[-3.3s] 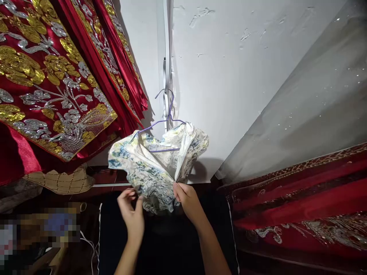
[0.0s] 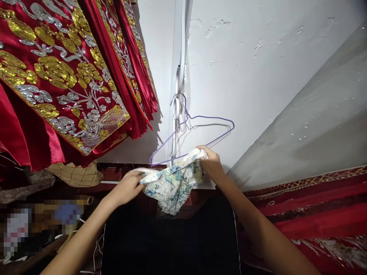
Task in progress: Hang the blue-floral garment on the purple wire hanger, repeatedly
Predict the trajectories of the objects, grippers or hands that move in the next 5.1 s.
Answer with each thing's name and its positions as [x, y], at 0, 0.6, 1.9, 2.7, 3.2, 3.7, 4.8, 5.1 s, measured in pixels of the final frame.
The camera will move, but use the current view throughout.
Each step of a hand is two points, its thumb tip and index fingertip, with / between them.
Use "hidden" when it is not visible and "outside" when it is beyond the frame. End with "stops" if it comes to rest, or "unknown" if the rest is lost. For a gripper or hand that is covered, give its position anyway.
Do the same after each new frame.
blue-floral white garment: [173, 183] [177, 188] [183, 171] [170, 176] [191, 186] [153, 192] [175, 161] [168, 160]
purple wire hanger: [190, 130] [189, 133] [179, 131] [175, 129] [198, 116] [127, 169] [176, 125] [174, 124]
left hand: [146, 185]/[147, 189] [153, 179]/[149, 186] [143, 142]/[143, 141] [168, 147]/[168, 136] [220, 145]/[213, 133] unknown
right hand: [203, 161]/[196, 153] [200, 164]/[195, 159] [229, 139]/[219, 144] [170, 214]/[167, 182] [202, 205]/[194, 192] [198, 167]/[195, 161] [227, 144]/[226, 143] [179, 187]/[182, 183]

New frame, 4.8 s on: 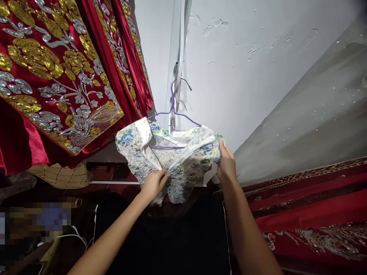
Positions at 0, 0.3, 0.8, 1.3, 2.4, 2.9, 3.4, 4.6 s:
blue-floral white garment: [171, 160] [164, 159] [176, 161] [178, 157] [185, 168] [156, 178] [168, 193] [161, 176]
purple wire hanger: [173, 124] [172, 123] [172, 123] [172, 123] [179, 127] [183, 128] stops
left hand: [170, 176]/[170, 176] [171, 186]/[174, 181] [186, 129]/[166, 128] [174, 121]/[158, 122] [149, 127]/[145, 119] unknown
right hand: [221, 143]/[220, 142] [175, 186]/[177, 182] [169, 185]/[166, 188] [169, 184]/[172, 189] [237, 169]/[239, 175] [185, 169]/[182, 167] [179, 168]/[176, 176] [186, 155]/[182, 157]

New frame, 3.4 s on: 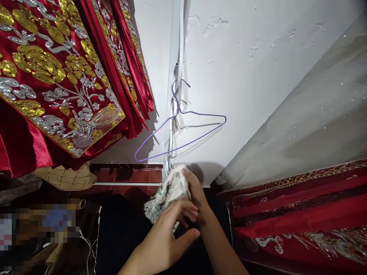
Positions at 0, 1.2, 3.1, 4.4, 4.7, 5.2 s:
blue-floral white garment: [170, 195] [162, 178] [174, 167] [170, 169] [166, 162] [163, 161]
purple wire hanger: [179, 128] [179, 128] [171, 122] [193, 130] [175, 123] [175, 132]
left hand: [193, 219]/[191, 205] [134, 147]/[135, 151] [135, 130]/[133, 138] [132, 153]/[139, 155] [132, 168]/[128, 165] [172, 158]/[164, 165]
right hand: [180, 169]/[177, 177] [187, 155]/[184, 157] [238, 132]/[212, 131] [211, 160]/[222, 134] [199, 148]/[208, 121] [195, 158]/[203, 134]

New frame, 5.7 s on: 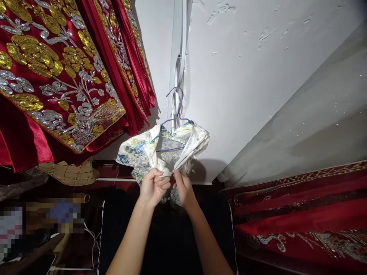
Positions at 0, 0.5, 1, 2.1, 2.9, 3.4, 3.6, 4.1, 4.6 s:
blue-floral white garment: [165, 157] [173, 157] [174, 158] [177, 161] [172, 160] [181, 162] [183, 161] [180, 167] [178, 194]
left hand: [161, 173]/[153, 178] [153, 181]/[151, 182] [160, 176]/[163, 180] [168, 156]/[168, 169] [164, 133]/[163, 144] [135, 160]/[133, 168] [131, 151]/[131, 156] [147, 168]/[147, 168] [185, 183]/[183, 190]
right hand: [175, 172]/[172, 186] [171, 185]/[171, 201] [172, 185]/[172, 201] [192, 145]/[184, 156] [176, 147]/[174, 158] [188, 179]/[184, 191] [190, 176]/[187, 189] [186, 184]/[184, 194] [192, 170]/[171, 178]

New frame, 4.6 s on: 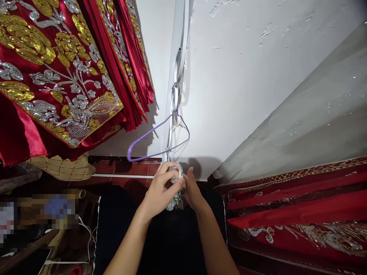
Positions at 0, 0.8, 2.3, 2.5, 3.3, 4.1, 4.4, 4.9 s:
blue-floral white garment: [175, 189] [162, 174] [184, 165] [183, 166] [189, 165] [138, 193] [164, 161] [172, 160]
purple wire hanger: [166, 134] [166, 134] [174, 123] [175, 123] [186, 115] [115, 168] [155, 118] [173, 127]
left hand: [182, 179]/[181, 185] [133, 165]/[131, 164] [152, 125]/[154, 120] [147, 129]/[148, 121] [191, 116]/[197, 116] [108, 165]/[105, 162] [136, 155]/[142, 143] [174, 169]/[174, 169]
right hand: [190, 166]/[168, 174] [191, 152]/[197, 157] unknown

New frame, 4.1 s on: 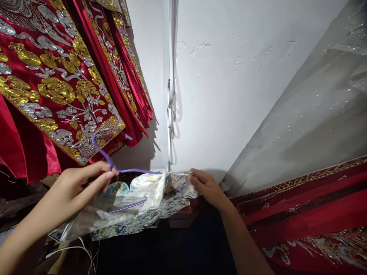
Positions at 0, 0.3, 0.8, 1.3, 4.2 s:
blue-floral white garment: [138, 205] [162, 174] [171, 172] [172, 170] [179, 197]
purple wire hanger: [118, 182] [151, 136] [169, 142] [168, 139] [168, 139]
left hand: [112, 179]/[109, 176] [135, 169]/[139, 158] [173, 182]/[173, 181] [171, 187]/[160, 187] [184, 213]/[184, 211]
right hand: [188, 178]/[186, 184] [209, 134]/[205, 138] [221, 152]/[216, 150] [203, 183]/[207, 181] [174, 177]/[173, 185]

